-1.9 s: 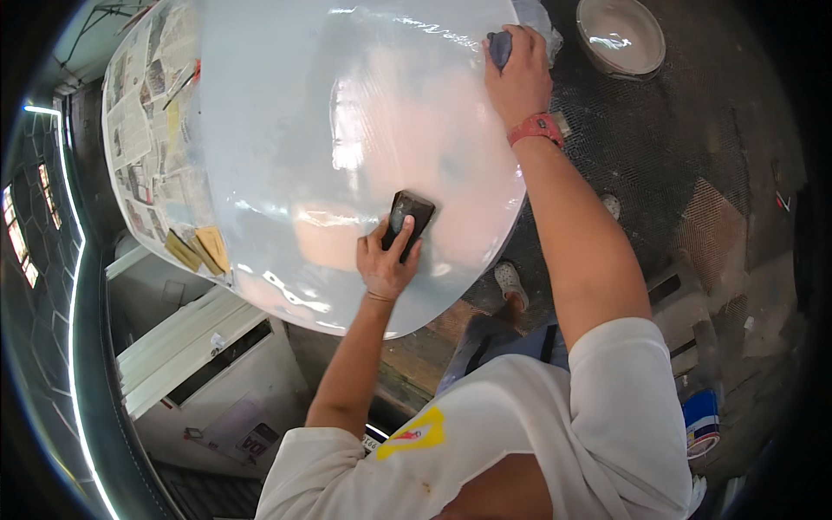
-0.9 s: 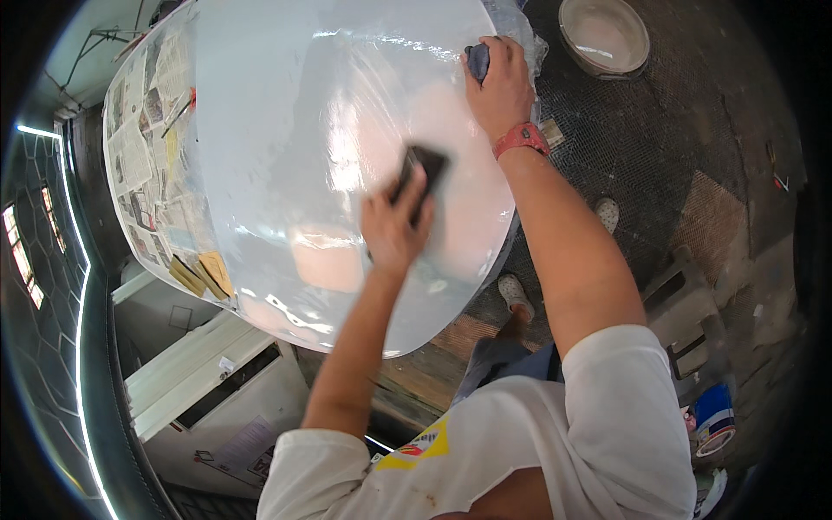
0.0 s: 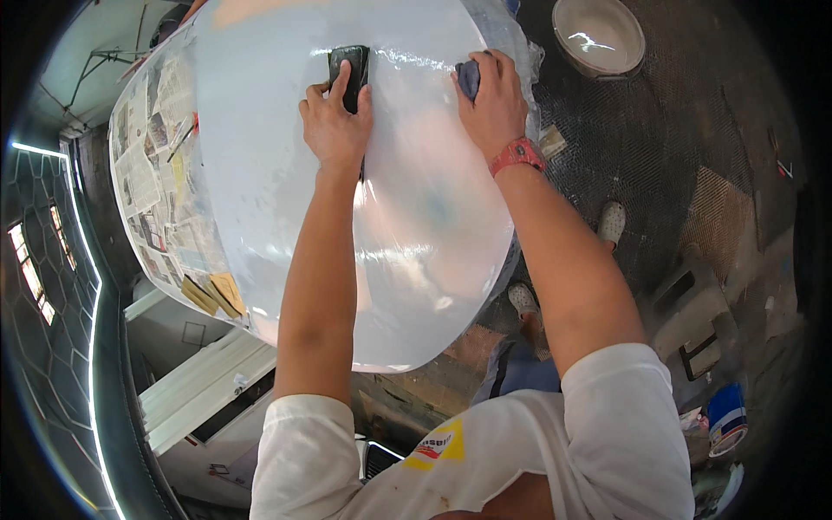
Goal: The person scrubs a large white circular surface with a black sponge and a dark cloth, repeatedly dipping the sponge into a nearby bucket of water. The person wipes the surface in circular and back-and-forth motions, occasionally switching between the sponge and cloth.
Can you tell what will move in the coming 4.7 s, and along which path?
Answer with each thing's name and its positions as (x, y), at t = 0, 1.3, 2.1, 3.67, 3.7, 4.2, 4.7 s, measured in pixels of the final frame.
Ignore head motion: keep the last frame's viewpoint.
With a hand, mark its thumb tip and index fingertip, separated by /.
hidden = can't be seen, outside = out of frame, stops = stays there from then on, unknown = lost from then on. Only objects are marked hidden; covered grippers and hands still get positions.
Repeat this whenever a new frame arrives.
long black sanding block: (347, 101) (418, 209) (416, 160) (414, 233) (414, 216) (441, 239) (462, 236)
dark blue cloth: (468, 78) (319, 206) (318, 232) stops
left hand: (368, 97)/(352, 70) (277, 191)/(293, 171) (340, 241)/(318, 222) stops
right hand: (456, 79)/(473, 58) (390, 196)/(414, 134) (396, 152)/(393, 109) (409, 217)/(381, 182) (415, 220)/(384, 186) (442, 235)/(417, 204) (461, 237)/(443, 202)

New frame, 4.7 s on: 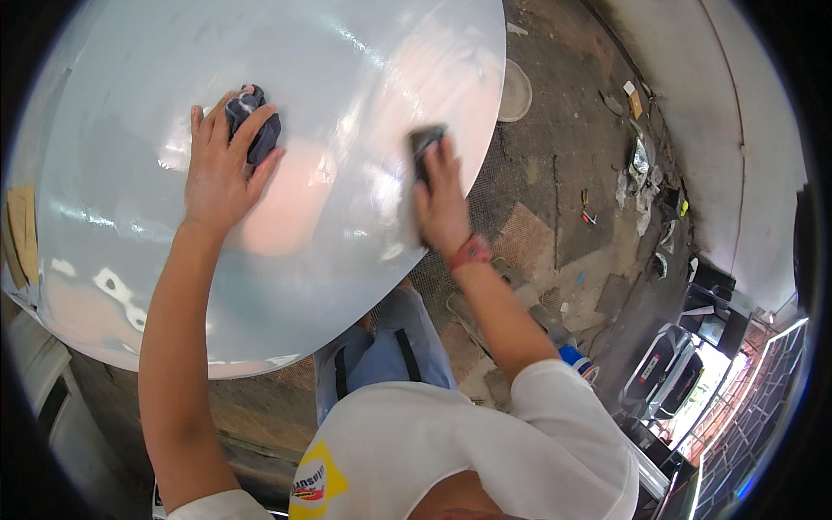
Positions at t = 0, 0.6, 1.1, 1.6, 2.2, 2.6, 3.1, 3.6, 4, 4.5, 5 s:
long black sanding block: (430, 182) (457, 74) (443, 48) (468, 93) (494, 132) (428, 230) (401, 211) (382, 214) (395, 220) (408, 230) (435, 213)
dark blue cloth: (252, 123) (260, 119) (253, 121) (247, 126) (252, 120) (242, 121) (261, 124) (400, 167) (258, 244) stops
left hand: (270, 147)/(268, 104) (283, 145)/(279, 100) (276, 148)/(272, 104) (271, 149)/(264, 103) (277, 141)/(271, 99) (266, 139)/(258, 98) (277, 131)/(275, 114) (418, 173)/(405, 154) (268, 252)/(277, 244) (262, 255)/(281, 243) (261, 259)/(277, 244)
right hand: (419, 185)/(432, 143) (444, 61)/(458, 29) (429, 30)/(443, 3) (461, 86)/(471, 56) (491, 122)/(511, 103) (415, 232)/(436, 200) (393, 219)/(410, 182) (363, 215)/(371, 185) (378, 236)/(396, 201) (391, 241)/(412, 211) (417, 224)/(441, 194)

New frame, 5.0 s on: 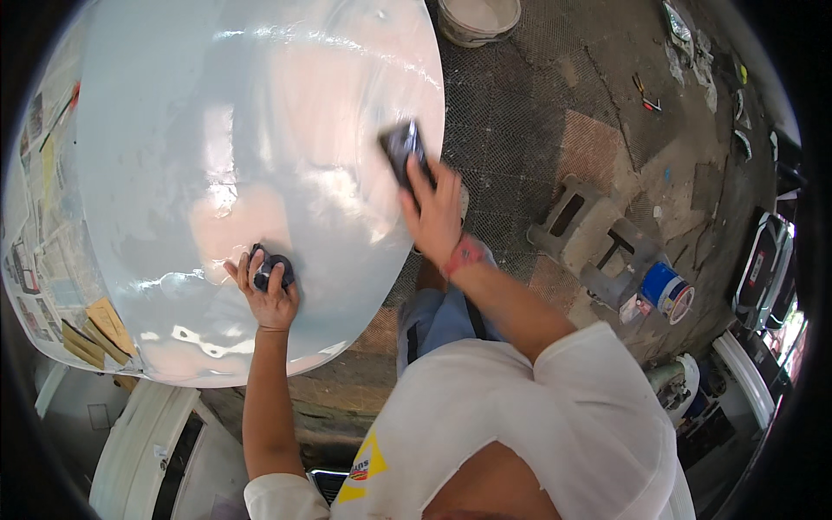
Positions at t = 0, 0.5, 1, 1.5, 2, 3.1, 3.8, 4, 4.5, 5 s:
long black sanding block: (416, 175) (400, 129) (375, 72) hidden hidden (408, 188) (449, 141) (453, 101) (449, 57) (413, 69)
dark blue cloth: (270, 269) (269, 275) (272, 277) (271, 272) (276, 254) (281, 242) (279, 247) (278, 249) (275, 255) (266, 259)
left hand: (283, 277)/(282, 264) (284, 281)/(282, 269) (286, 285)/(285, 270) (286, 277)/(284, 263) (293, 265)/(290, 249) (297, 259)/(294, 242) (292, 261)/(291, 245) (292, 260)/(289, 244) (289, 262)/(285, 249) (282, 263)/(275, 249)
right hand: (404, 193)/(411, 155) (397, 148)/(389, 111) (374, 89)/(365, 56) (377, 61)/(377, 44) (394, 67)/(405, 34) (392, 213)/(403, 180) (433, 157)/(447, 124) (433, 115)/(454, 86) (434, 62)/(448, 37) (386, 83)/(385, 45)

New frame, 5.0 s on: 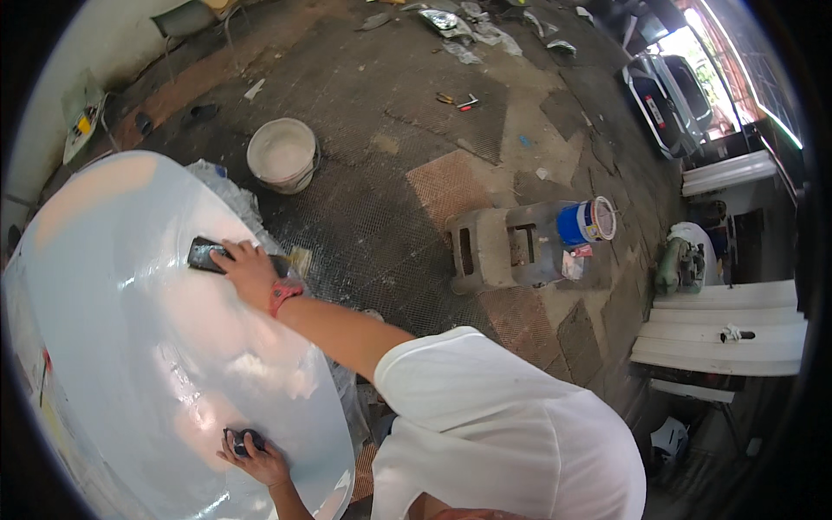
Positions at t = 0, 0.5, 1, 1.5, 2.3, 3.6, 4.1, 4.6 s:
long black sanding block: (241, 261) (266, 321) stops
dark blue cloth: (244, 442) (254, 416) (519, 378) (541, 372) (580, 341) (550, 367) (521, 365) (482, 293)
left hand: (258, 440)/(245, 432) (264, 419)/(243, 405) (376, 494)/(372, 481) outside (649, 517)/(646, 493) unknown
right hand: (235, 280)/(216, 255) (270, 401)/(253, 363) (506, 386)/(510, 376) (536, 378)/(539, 367) (576, 349)/(575, 337) (544, 377)/(545, 361) (513, 376)/(514, 358) (477, 298)/(483, 279)

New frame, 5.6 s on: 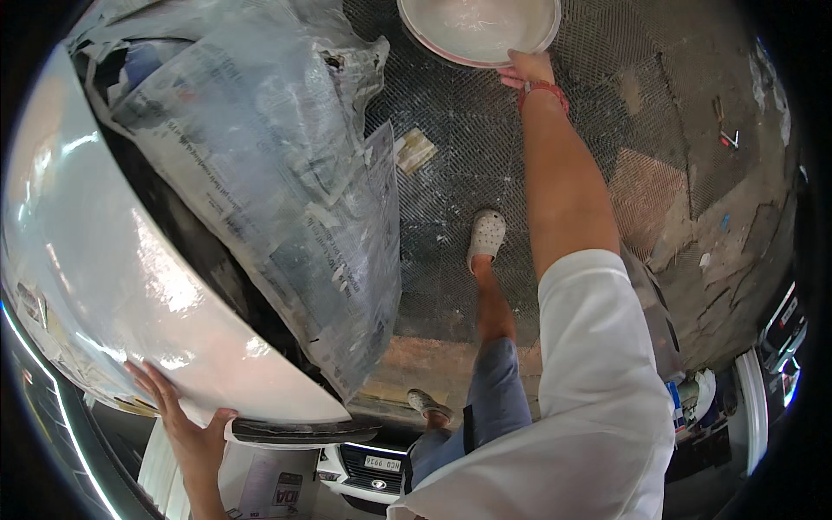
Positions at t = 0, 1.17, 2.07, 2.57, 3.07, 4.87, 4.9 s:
long black sanding block: (302, 430) (302, 430) (302, 430) (302, 430) (316, 427) (305, 331) (315, 325)
dark blue cloth: hidden hidden (650, 238) (183, 448) (201, 414) (238, 407) (238, 407)
white water bucket: (478, 22) (540, 185) stops
left hand: (240, 411)/(143, 356) (205, 419)/(153, 381) (234, 388)/(154, 338) (148, 436)/(150, 402) (218, 416)/(193, 412) (260, 410)/(241, 405) (260, 409)/(241, 405)
right hand: (513, 47)/(523, 51) (520, 169)/(524, 152) (712, 260)/(694, 219) (184, 477)/(139, 439) (327, 414)/(293, 415) (289, 319)/(266, 274) (285, 309)/(268, 256)

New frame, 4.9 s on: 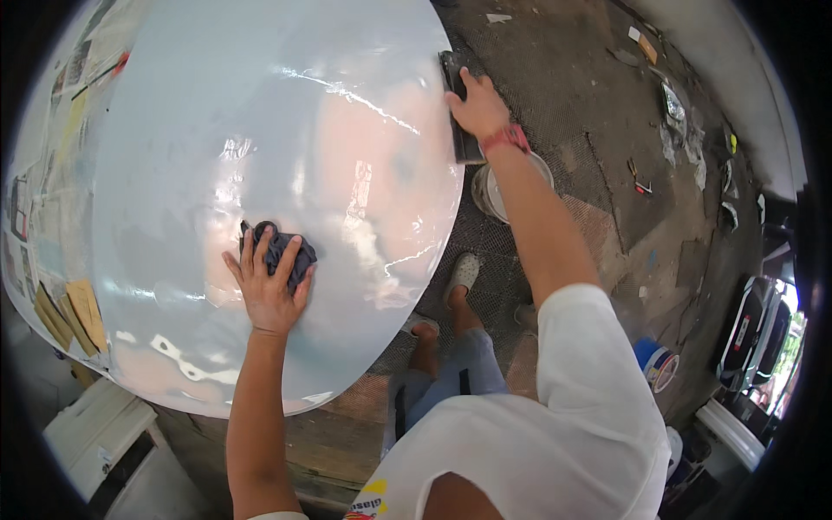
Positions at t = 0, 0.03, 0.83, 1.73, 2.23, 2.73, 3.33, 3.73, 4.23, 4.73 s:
long black sanding block: (463, 108) (467, 107) (407, 251) (408, 177) (401, 128) (423, 100) (421, 163) (445, 95) (454, 98) (465, 141)
dark blue cloth: (279, 255) (283, 252) (269, 250) (374, 146) (294, 219) (295, 221) (294, 225) (296, 221) (296, 222) (303, 210)
left hand: (303, 270)/(296, 242) (305, 267)/(298, 238) (294, 263)/(286, 234) (378, 158)/(362, 153) (319, 238)/(314, 211) (329, 236)/(321, 209) (324, 244)/(316, 217) (325, 240)/(319, 213) (326, 241)/(320, 215) (333, 228)/(326, 201)
right hand: (435, 123)/(449, 89) (443, 110)/(458, 81) (401, 250)/(403, 209) (371, 183)/(365, 159) (403, 145)/(392, 108) (420, 111)/(421, 80) (409, 176)/(412, 131) (431, 101)/(446, 73) (439, 97)/(455, 73) (455, 136)/(474, 112)

